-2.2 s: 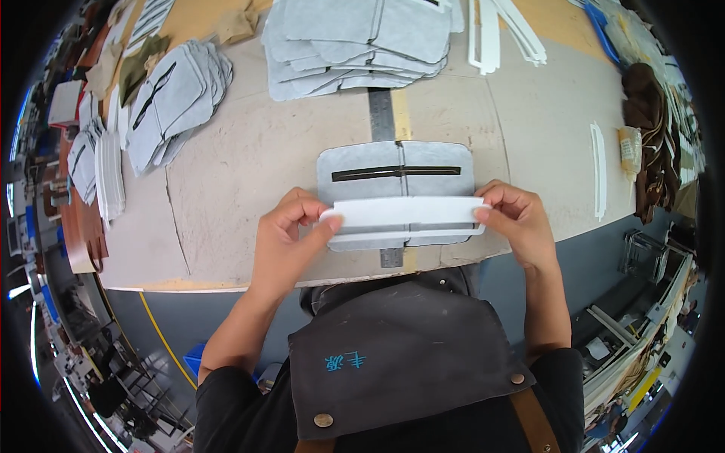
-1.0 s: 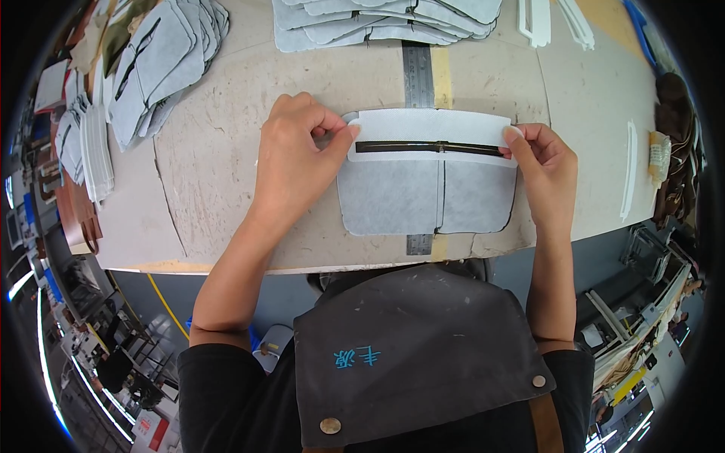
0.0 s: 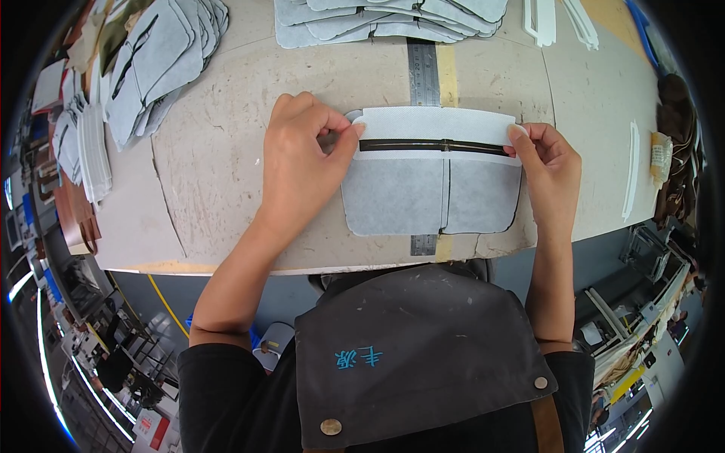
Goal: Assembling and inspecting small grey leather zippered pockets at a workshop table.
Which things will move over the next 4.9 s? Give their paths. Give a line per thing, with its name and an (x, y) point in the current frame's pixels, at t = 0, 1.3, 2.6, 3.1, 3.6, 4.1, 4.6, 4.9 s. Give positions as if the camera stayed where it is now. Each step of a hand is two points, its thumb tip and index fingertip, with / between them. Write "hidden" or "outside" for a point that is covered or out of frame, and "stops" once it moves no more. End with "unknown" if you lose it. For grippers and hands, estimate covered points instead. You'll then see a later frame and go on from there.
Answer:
left hand: (354, 130)/(341, 136) (332, 156)/(336, 152) (333, 152)/(336, 147) (332, 153)/(337, 147) (327, 166)/(340, 149) (332, 171)/(349, 154) (321, 177)/(343, 157) (314, 175)/(337, 155)
right hand: (511, 126)/(511, 135) (509, 140)/(514, 144) (519, 177)/(513, 156) (506, 190)/(507, 160) (515, 187)/(510, 158) (529, 191)/(518, 155) (525, 189)/(518, 153) (516, 190)/(509, 154)

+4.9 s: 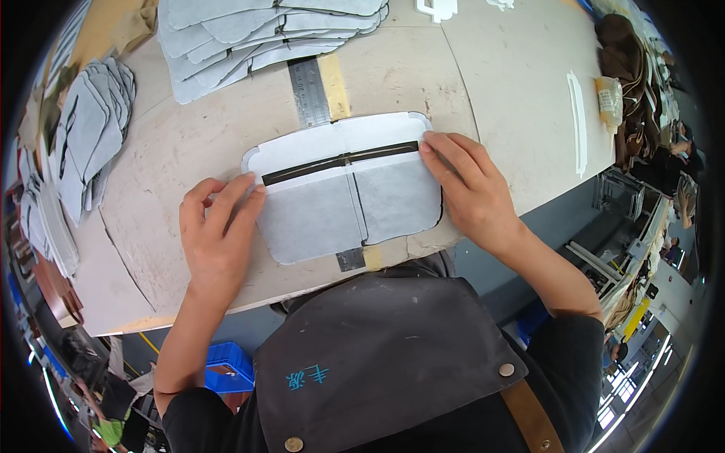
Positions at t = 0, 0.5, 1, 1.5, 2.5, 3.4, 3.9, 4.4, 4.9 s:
white slotted reinforcement strip: (340, 146) (337, 143) (363, 128) (339, 143) (343, 144) (341, 142) (346, 140) (353, 142) (356, 141)
grey leather pocket panel: (346, 187) (352, 184) (378, 191) (346, 183) stops
left hand: (243, 213)/(257, 190) (336, 186)/(340, 171) (378, 169)/(380, 159) (292, 187)/(289, 177) (277, 193)/(273, 188) (283, 220)/(290, 196) (327, 158)/(326, 125) (339, 152)/(339, 132) (351, 127)/(348, 124)
right hand: (448, 177)/(429, 143) (439, 177)/(431, 147) (429, 188)/(411, 157) (409, 171)/(409, 159) (368, 172)/(370, 164) (432, 190)/(408, 165) (407, 121)/(394, 104) (364, 120)/(360, 110) (369, 96)/(365, 83)

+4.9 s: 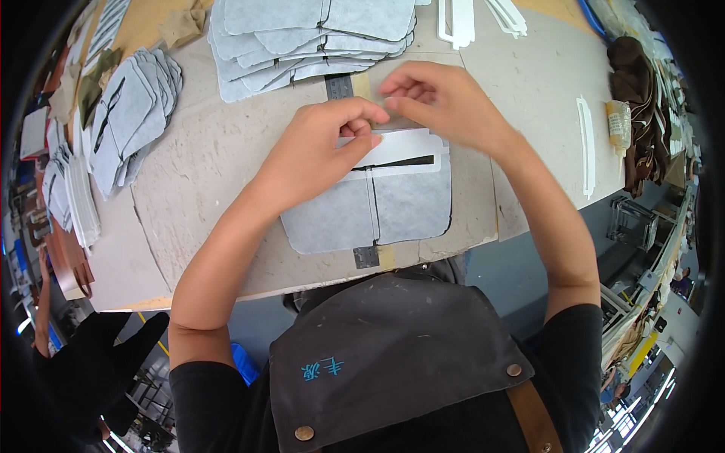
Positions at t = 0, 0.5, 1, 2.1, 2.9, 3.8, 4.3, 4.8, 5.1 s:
white slotted reinforcement strip: (381, 152) (380, 154) (384, 151) (365, 148) (363, 149) (361, 145) (368, 137) (372, 143) (367, 150)
left hand: (378, 139)/(375, 136) (402, 128)/(382, 125) (399, 125)/(376, 124) (367, 127)/(353, 117) (344, 141)/(331, 126) (333, 148)/(324, 129) (346, 203)/(360, 154) (346, 197)/(366, 152) (338, 196)/(356, 150)
right hand: (395, 113)/(392, 101) (429, 183)/(418, 162) (423, 185)/(416, 164) (418, 183)/(394, 149) (392, 192)/(358, 166) (386, 187)/(363, 158) (393, 187)/(368, 154) (407, 180)/(383, 151) (402, 181)/(380, 148)

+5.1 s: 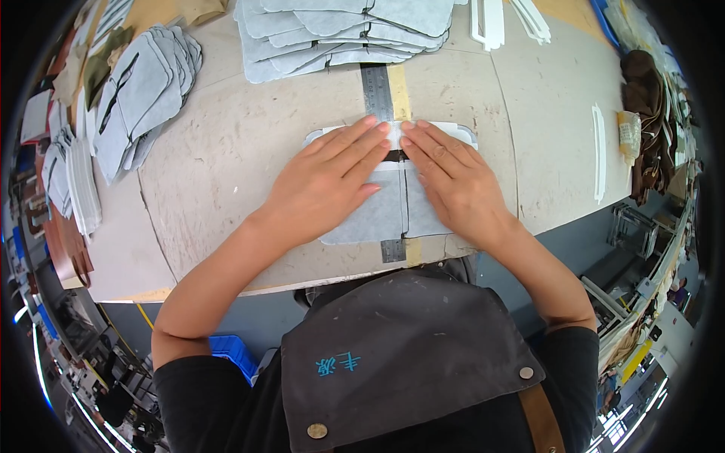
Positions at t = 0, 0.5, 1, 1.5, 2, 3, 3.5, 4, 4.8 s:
white slotted reinforcement strip: (394, 143) (395, 142) (390, 142) (393, 147) (426, 141) (416, 166) (418, 168) (449, 150) (371, 155)
grey leather pocket panel: (394, 182) (397, 181) (398, 183) (393, 186) (400, 185) (404, 198) (404, 200) (411, 208) (420, 215)
left hand: (362, 188)/(384, 143) (301, 205)/(319, 164) (343, 182)/(358, 142) (319, 223)/(325, 157) (410, 149)/(419, 113) (450, 155)/(440, 156) (452, 159)/(445, 153) (428, 183)/(452, 171) (424, 192)/(452, 172)
right hand: (427, 176)/(408, 142) (436, 181)/(417, 144) (424, 174)/(411, 134) (462, 189)/(452, 145) (479, 171)/(483, 132) (475, 186)/(471, 153) (469, 188)/(476, 145) (469, 175)/(479, 147) (469, 182)/(471, 173)

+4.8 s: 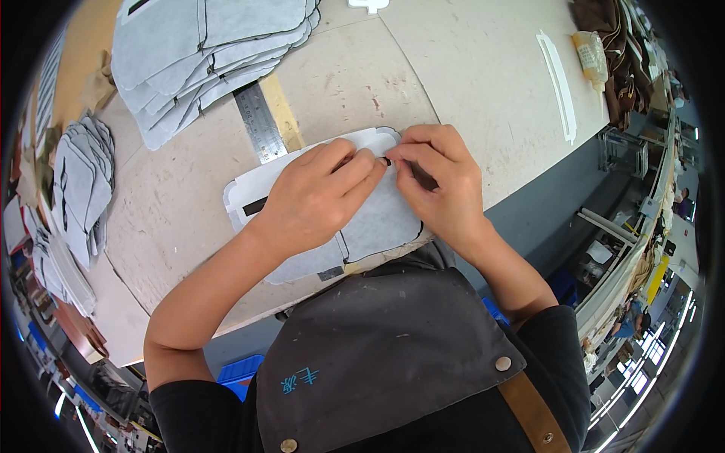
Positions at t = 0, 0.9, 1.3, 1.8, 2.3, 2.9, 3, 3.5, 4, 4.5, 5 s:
white slotted reinforcement strip: (283, 173) (278, 183) (277, 179) (277, 177) (276, 177) (314, 165) (313, 168) (312, 155) (308, 165) (323, 157) (296, 155)
grey leather pocket panel: (353, 219) (357, 225) (356, 221) (357, 219) (355, 218) (326, 206) (324, 208) (301, 224) (324, 205) (331, 200) (309, 189)
left hand: (352, 191)/(376, 162) (353, 195)/(378, 169) (353, 189)/(377, 163) (355, 186)/(378, 161) (351, 185)/(376, 159) (263, 190)/(272, 173) (242, 215)/(243, 197) (252, 240)/(255, 215) (257, 224)/(259, 212) (275, 173)/(265, 154) (231, 161)/(235, 156)
right hand: (402, 164)/(398, 156) (402, 167)/(404, 161) (400, 164)/(401, 156) (417, 180)/(399, 154) (423, 189)/(401, 162) (417, 186)/(409, 161) (408, 187)/(394, 162) (311, 217)/(273, 199) (335, 202)/(308, 160) (376, 145)/(368, 93) (403, 139)/(386, 121)

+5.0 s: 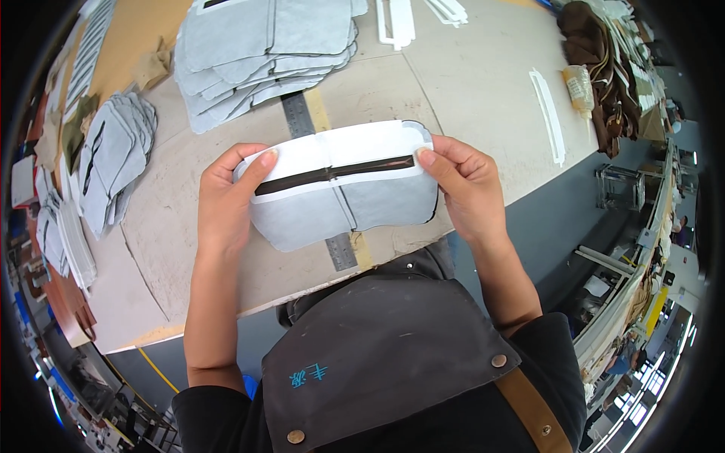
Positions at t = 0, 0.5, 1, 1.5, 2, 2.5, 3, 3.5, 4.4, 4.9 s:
white slotted reinforcement strip: (330, 156) (337, 157) (347, 153) (352, 154) (369, 150) (350, 156) hidden hidden (389, 178) (388, 163)
grey leather pocket panel: (336, 187) (343, 187) (351, 181) (355, 182) (371, 178) (354, 182) (401, 166) (383, 173) (389, 197) (388, 182)
left hand: (271, 154)/(273, 154) (275, 153)/(277, 153) (252, 170)/(257, 167) (248, 173)/(255, 170) (283, 176)/(283, 162) (260, 178)/(259, 161) (284, 216)/(309, 208) (351, 273)/(358, 204) (291, 170)/(293, 153) (287, 145)/(291, 135)
right hand: (418, 149)/(405, 137) (429, 160)/(419, 135) (440, 152)/(432, 131) (442, 152)/(436, 133) (456, 147)/(450, 131) (438, 153)/(436, 131) (506, 205)/(489, 196) (412, 218)/(416, 158) (470, 198)/(466, 183) (481, 171)/(468, 163)

